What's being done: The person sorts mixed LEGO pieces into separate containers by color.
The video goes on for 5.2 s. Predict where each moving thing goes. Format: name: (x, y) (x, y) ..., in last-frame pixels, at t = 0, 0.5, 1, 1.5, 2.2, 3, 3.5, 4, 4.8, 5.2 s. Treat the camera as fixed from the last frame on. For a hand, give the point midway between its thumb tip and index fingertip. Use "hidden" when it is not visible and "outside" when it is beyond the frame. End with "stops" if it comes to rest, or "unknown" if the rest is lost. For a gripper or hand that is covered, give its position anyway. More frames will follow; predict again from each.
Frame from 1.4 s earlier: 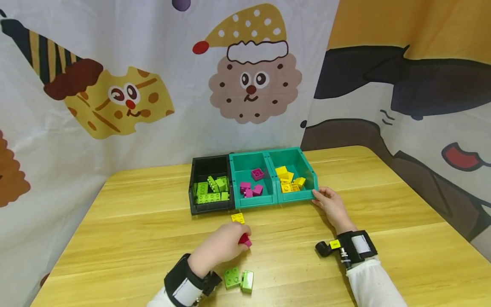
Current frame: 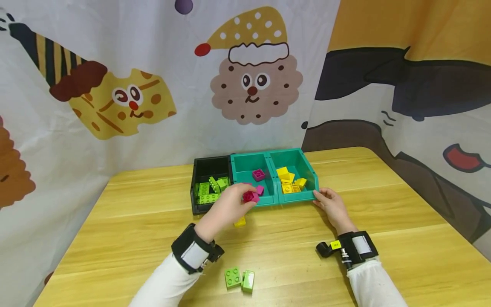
magenta LEGO brick: (249, 197) (249, 176) (251, 175) hidden hidden hidden (252, 185) stops
left hand: (259, 199) (258, 175) (257, 173) (257, 180) (258, 190) (265, 174) (279, 200) (261, 238) (245, 281) (240, 288)

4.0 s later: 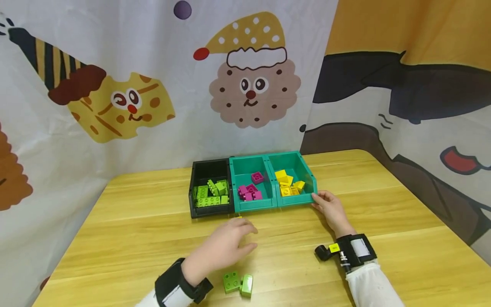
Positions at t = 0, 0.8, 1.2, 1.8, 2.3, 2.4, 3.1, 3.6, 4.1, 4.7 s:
green square LEGO brick: (231, 281) (231, 281) (236, 286) (236, 283) (232, 278) (230, 272) (218, 223) (216, 196) (213, 192) (214, 190)
left hand: (259, 241) (244, 285) (239, 292) (240, 289) (238, 287) (237, 280) (228, 224) (221, 196) (214, 193) (213, 188)

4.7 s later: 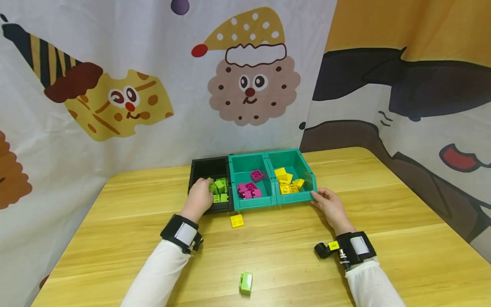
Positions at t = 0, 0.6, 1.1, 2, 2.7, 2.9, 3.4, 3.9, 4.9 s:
green LEGO brick with white label: (245, 283) (245, 283) (245, 283) (245, 283) (245, 283) (245, 283) (248, 292) (248, 297) (230, 256)
left hand: (212, 186) (217, 184) (224, 184) (249, 224) (263, 276) (263, 288) (259, 300) (256, 305) (238, 263)

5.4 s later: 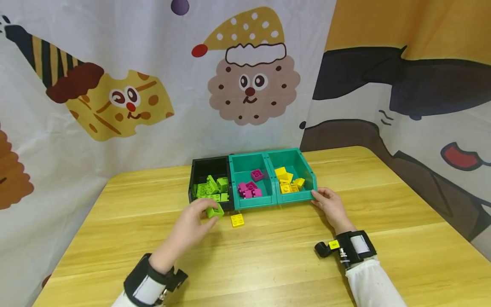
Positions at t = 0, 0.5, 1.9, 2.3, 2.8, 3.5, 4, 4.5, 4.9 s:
green LEGO brick with white label: (215, 211) (204, 184) hidden (201, 180) stops
yellow square LEGO piece: (237, 220) (237, 220) (237, 220) (237, 220) (237, 220) (237, 220) (240, 216) (240, 233) (241, 239)
left hand: (220, 215) (210, 186) (213, 185) (225, 185) (233, 199) (249, 221) (252, 227) (248, 238) (245, 242)

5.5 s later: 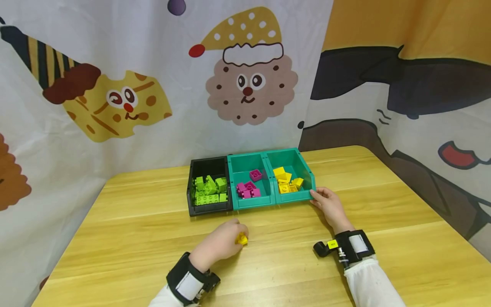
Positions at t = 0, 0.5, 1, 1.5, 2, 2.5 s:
yellow square LEGO piece: (242, 240) (249, 226) (268, 199) (291, 188) hidden hidden
left hand: (247, 243) (255, 228) (273, 199) (292, 187) (291, 189) (292, 196)

